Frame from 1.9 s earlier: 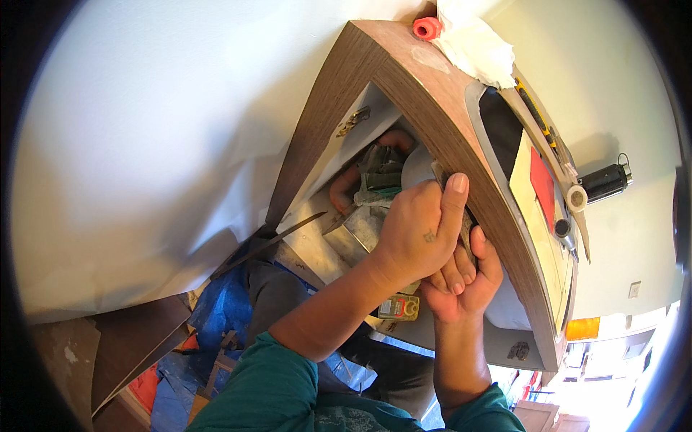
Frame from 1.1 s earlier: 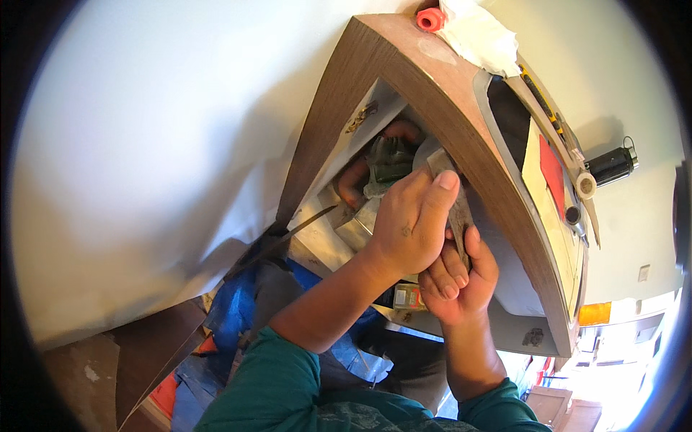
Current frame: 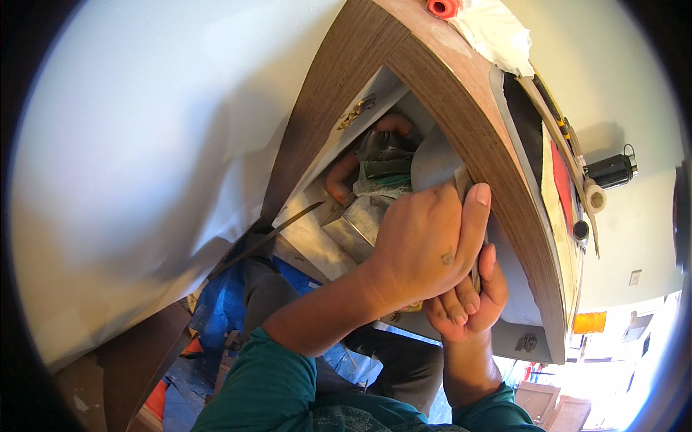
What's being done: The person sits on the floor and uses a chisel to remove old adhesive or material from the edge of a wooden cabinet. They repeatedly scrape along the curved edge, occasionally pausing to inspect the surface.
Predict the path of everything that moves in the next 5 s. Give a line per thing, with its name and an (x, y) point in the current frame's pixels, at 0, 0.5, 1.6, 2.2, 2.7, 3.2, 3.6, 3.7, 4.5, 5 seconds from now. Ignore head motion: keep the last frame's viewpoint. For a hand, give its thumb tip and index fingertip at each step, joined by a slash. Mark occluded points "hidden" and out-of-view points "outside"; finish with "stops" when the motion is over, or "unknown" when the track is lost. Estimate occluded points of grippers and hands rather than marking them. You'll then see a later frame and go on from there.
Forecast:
flat steel scraper blade: (472, 225) (473, 223) (474, 212) (473, 210) (470, 197) (468, 244) (505, 344) (504, 359) (486, 405) (473, 418)
left hand: (478, 198)/(460, 208) (492, 183)/(465, 200) (492, 171)/(467, 194) (484, 165)/(468, 199) (475, 148)/(457, 177) (355, 95)/(392, 165) (432, 147)/(420, 110) (435, 143)/(413, 104) (465, 195)/(461, 180) (429, 329)/(426, 337)
right hand: (494, 244)/(460, 237) (501, 237)/(464, 244) (509, 226)/(470, 242) (504, 230)/(471, 245) (501, 214)/(465, 228) (494, 270)/(461, 283) (513, 363)/(490, 368) (514, 376)/(492, 377) (497, 416)/(483, 406) outside/(469, 416)

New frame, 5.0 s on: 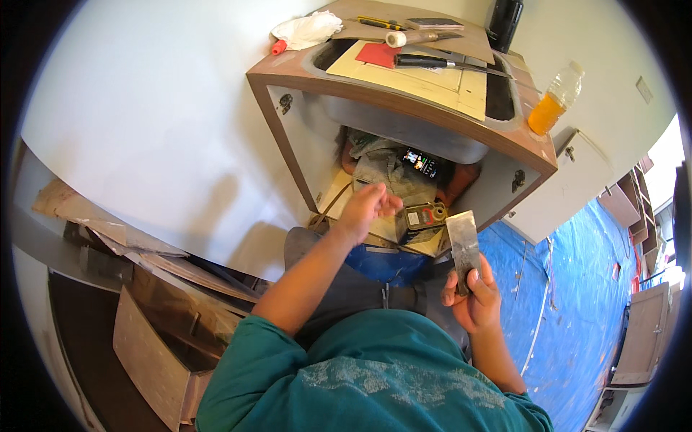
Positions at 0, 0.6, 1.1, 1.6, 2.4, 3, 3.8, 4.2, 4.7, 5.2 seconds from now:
flat steel scraper blade: (465, 251) (383, 168) (392, 182) (390, 219) (397, 217) (359, 43) (359, 49) stops
wooden-handled chisel: (426, 37) (426, 37) (426, 37) (426, 37) (426, 37) (426, 37) (426, 39) (434, 20) (447, 174) (446, 187)
left hand: (382, 184)/(391, 195) (384, 171)/(397, 158) (400, 184)/(408, 195) (396, 223)/(400, 233) (391, 210)/(402, 227) (368, 49)/(340, 54) (402, 36)/(390, 33) (422, 34)/(401, 32) (419, 212)/(433, 216) (388, 210)/(399, 200)
right hand: (476, 272)/(463, 252) (401, 202)/(395, 167) (400, 202)/(402, 171) (435, 268)/(440, 250) (445, 270)/(450, 262) (447, 271)/(452, 262) (449, 270)/(453, 262) (450, 270)/(454, 262) (444, 226)/(426, 197) (419, 220)/(424, 202)

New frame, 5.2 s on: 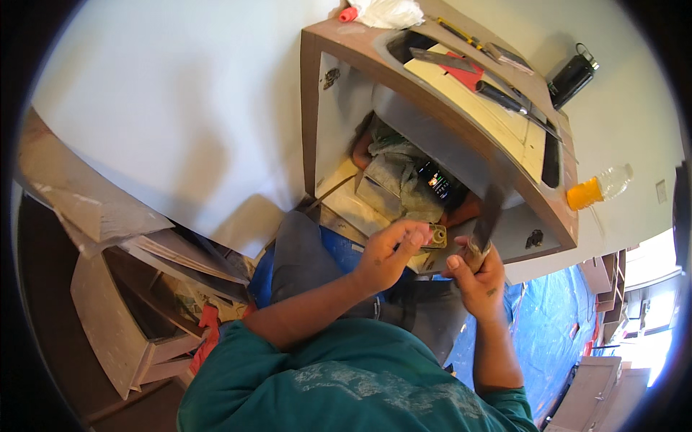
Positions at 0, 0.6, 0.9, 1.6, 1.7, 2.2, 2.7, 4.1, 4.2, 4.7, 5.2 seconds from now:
wooden-handled chisel: (482, 232) (407, 138) (413, 133) (422, 139) (420, 140) (418, 138) (420, 131) (417, 135) (416, 133) (415, 126) (412, 126)
left hand: (418, 238)/(428, 228) (397, 119)/(398, 108) (401, 110)/(401, 102) (411, 118)/(414, 117) (410, 118)/(414, 117) (407, 113)/(410, 112) (409, 107)/(403, 91) (408, 114)/(396, 95) (407, 112)/(394, 93) (402, 103)/(396, 89) (401, 102)/(396, 87)
right hand: (449, 259)/(456, 239) (420, 182)/(427, 150) (420, 175)/(429, 152) (425, 174)/(430, 156) (424, 175)/(429, 157) (423, 174)/(428, 155) (427, 165)/(433, 145) (421, 170)/(424, 152) (421, 170)/(423, 151) (421, 162)/(425, 142) (418, 159)/(422, 141)

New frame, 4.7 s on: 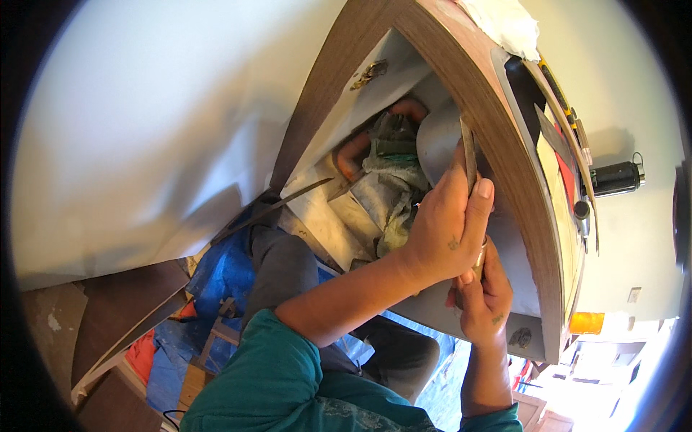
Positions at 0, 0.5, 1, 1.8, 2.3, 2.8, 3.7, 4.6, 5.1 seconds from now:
wooden-handled chisel: (474, 211) (472, 211) (474, 220) (472, 224) (468, 214) (470, 206) (470, 194) (462, 178) (471, 204)
left hand: (485, 185)/(471, 143) (485, 184)/(475, 142) (486, 191)/(483, 182) (485, 193)/(476, 170) (478, 188)/(460, 137) (481, 177)/(465, 137) (480, 160)/(473, 136) (473, 145)/(465, 115) (475, 190)/(467, 142)
right hand: (464, 269)/(472, 231) (463, 267)/(470, 229) (463, 274)/(468, 237) (458, 276)/(463, 240) (450, 270)/(458, 234) (458, 263)/(469, 227) (465, 256)/(471, 220) (462, 244)/(468, 208) (461, 268)/(462, 235)

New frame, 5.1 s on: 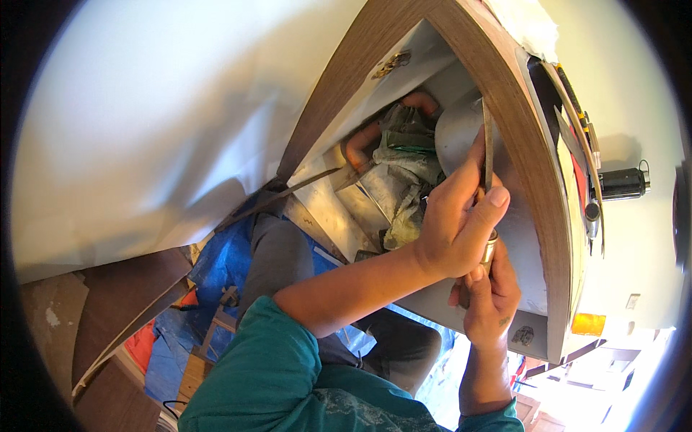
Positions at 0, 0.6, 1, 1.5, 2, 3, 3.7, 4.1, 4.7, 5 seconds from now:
wooden-handled chisel: (489, 201) (483, 187) (481, 184) (486, 189) (474, 165) (509, 257) (489, 211) (489, 204) (489, 192) (489, 188)
left hand: (496, 188)/(488, 139) (484, 155)/(495, 163) (484, 149)/(495, 157) (487, 148)/(496, 166) (477, 125)/(491, 134) (447, 113)/(465, 81) (497, 178)/(481, 129) (495, 169)/(481, 120) (489, 144)/(498, 137) (486, 134)/(504, 131)
right hand: (476, 264)/(477, 231) (469, 251)/(476, 215) (471, 248)/(474, 213) (474, 247)/(480, 212) (469, 229)/(470, 196) (487, 312)/(487, 268) (470, 265)/(470, 237) (468, 260)/(468, 230) (470, 251)/(474, 222) (473, 247)/(478, 216)

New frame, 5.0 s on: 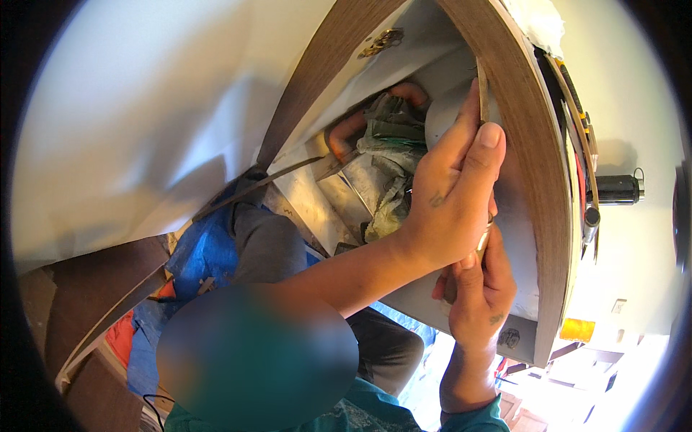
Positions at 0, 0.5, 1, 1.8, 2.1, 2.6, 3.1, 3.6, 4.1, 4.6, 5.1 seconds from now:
wooden-handled chisel: (486, 184) (486, 176) (484, 166) (476, 161) (478, 166) (479, 181) (474, 167) (476, 159) (477, 155) (471, 157) (462, 310)
left hand: (488, 122)/(505, 122) (486, 107)/(501, 136) (481, 97)/(499, 123) (474, 88)/(490, 128) (476, 97)/(494, 127) (483, 118)/(497, 130) (478, 98)/(488, 130) (476, 85)/(488, 128) (472, 79)/(491, 119) (415, 51)/(455, 53) (431, 51)/(464, 29)
right hand: (463, 249)/(470, 214) (468, 242)/(474, 209) (473, 231)/(475, 198) (465, 229)/(466, 194) (462, 237)/(469, 202) (460, 249)/(465, 215) (454, 236)/(460, 202) (463, 228)/(459, 200) (461, 223)/(464, 191) (465, 226)/(468, 189) (449, 358)/(436, 322)

